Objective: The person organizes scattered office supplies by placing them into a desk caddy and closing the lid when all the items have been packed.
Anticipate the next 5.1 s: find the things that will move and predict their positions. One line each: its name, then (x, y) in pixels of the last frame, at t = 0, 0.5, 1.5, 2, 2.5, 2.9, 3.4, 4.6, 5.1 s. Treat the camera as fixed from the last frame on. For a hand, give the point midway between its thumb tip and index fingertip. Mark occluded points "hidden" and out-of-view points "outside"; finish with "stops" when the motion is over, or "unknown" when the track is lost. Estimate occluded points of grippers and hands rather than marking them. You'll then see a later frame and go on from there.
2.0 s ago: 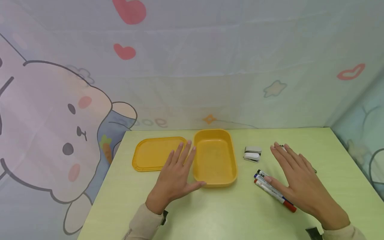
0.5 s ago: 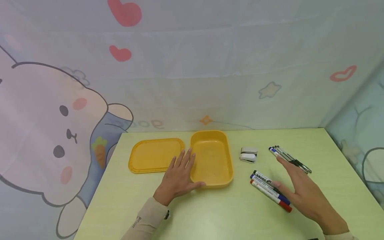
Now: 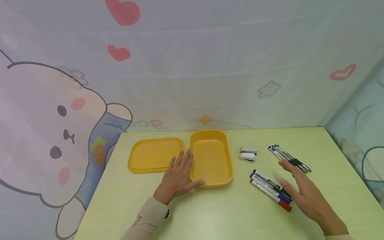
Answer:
clear gel pen with black grip: (272, 187) (272, 187) (274, 187) (276, 188) (281, 191) (283, 192) (283, 192) (287, 189) (289, 186)
right hand: (272, 166) (277, 170) (283, 182) (282, 184) (287, 187) (287, 190) (286, 195) (293, 188) (295, 180)

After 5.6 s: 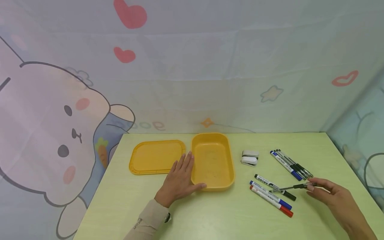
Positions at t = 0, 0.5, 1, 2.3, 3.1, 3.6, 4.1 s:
clear gel pen with black grip: (292, 187) (291, 183) (287, 180) (270, 162) (247, 163) (236, 159) (226, 160)
right hand: (298, 179) (297, 175) (292, 166) (270, 149) (250, 144) (237, 141) (227, 141)

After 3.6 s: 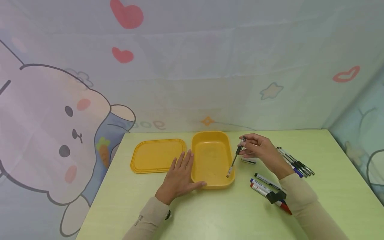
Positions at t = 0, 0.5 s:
clear gel pen with black grip: (236, 157) (226, 158)
right hand: (237, 139) (227, 139)

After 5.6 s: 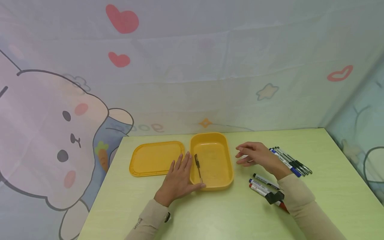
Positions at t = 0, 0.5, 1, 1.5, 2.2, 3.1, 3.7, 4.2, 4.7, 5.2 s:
right hand: (234, 147) (245, 149) (259, 150) (274, 150) (294, 151) (300, 159) (304, 162) stops

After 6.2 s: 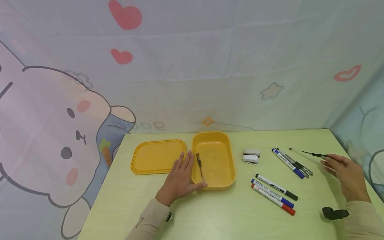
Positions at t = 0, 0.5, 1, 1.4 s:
clear gel pen with black grip: (311, 153) (309, 151) (301, 152) (295, 153)
right hand: (315, 154) (318, 147) (308, 142) (300, 140)

